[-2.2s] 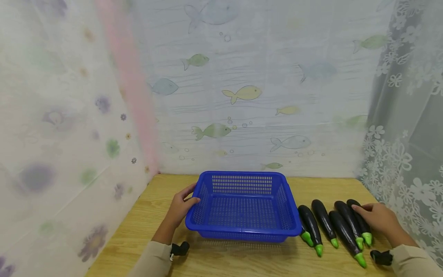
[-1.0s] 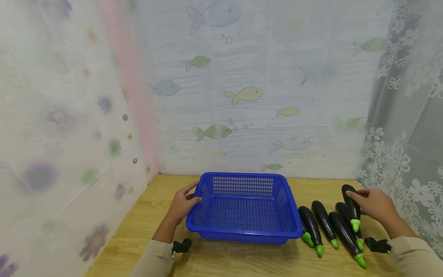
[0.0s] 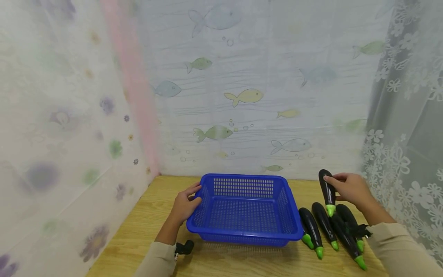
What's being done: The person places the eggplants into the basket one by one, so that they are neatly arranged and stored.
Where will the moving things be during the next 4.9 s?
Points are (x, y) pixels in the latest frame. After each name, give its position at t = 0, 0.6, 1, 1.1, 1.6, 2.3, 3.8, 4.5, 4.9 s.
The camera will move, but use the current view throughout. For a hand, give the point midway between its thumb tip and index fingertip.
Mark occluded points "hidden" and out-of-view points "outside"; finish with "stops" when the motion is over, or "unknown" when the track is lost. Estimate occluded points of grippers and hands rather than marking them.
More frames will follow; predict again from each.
dark purple eggplant with green stem: (328, 191) (311, 188) (298, 186) (295, 187) (279, 188) (257, 196) (222, 211) (217, 211) (212, 212)
right hand: (326, 177) (309, 173) (296, 173) (293, 173) (277, 175) (254, 185) (224, 200) (219, 201) (218, 202)

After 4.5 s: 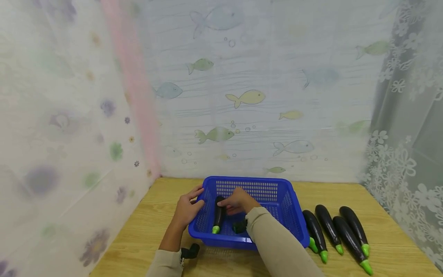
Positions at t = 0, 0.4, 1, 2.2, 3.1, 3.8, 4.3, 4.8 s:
right hand: (221, 203) (220, 204) (221, 201) (242, 188) (276, 189) (312, 191) (335, 196) (342, 204)

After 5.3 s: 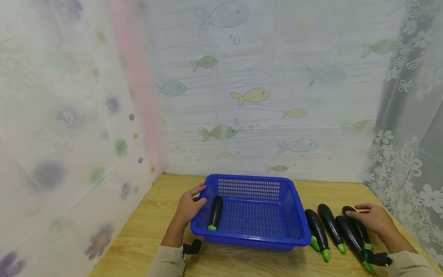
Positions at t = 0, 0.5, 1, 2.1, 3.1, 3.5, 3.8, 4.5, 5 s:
dark purple eggplant with green stem: (359, 228) (358, 227) (360, 226) (352, 213) (333, 197) (323, 193) (313, 192) (292, 193) (279, 195)
right hand: (349, 210) (349, 212) (349, 212) (349, 192) (330, 179) (319, 176) (310, 175) (288, 176) (275, 179)

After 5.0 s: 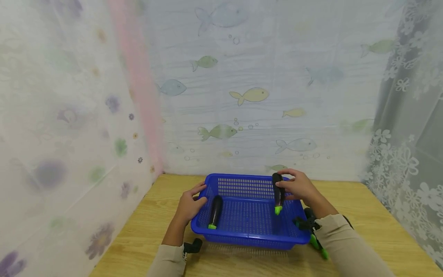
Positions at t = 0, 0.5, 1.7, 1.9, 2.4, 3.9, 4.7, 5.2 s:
dark purple eggplant with green stem: (279, 193) (272, 195) (256, 203) (253, 204) (245, 209) (229, 212) (227, 213) (225, 212)
right hand: (275, 178) (267, 180) (252, 190) (249, 191) (240, 195) (227, 200) stops

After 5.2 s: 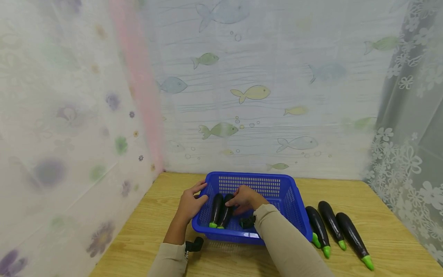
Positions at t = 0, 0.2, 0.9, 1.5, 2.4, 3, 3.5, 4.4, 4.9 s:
right hand: (228, 201) (228, 200) (231, 192) (235, 186) (267, 182) (292, 190) (310, 199) (335, 209) (345, 214)

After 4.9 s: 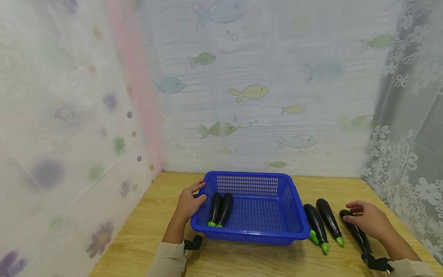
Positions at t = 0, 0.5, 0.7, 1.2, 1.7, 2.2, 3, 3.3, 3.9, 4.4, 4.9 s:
dark purple eggplant with green stem: (357, 235) (356, 234) (356, 234) (355, 230) (348, 221) (337, 212) (322, 202) (318, 201) (305, 199) (293, 197) (282, 198)
right hand: (342, 211) (346, 213) (347, 214) (347, 210) (342, 200) (330, 191) (316, 184) (313, 182) (300, 180) (288, 180) (278, 181)

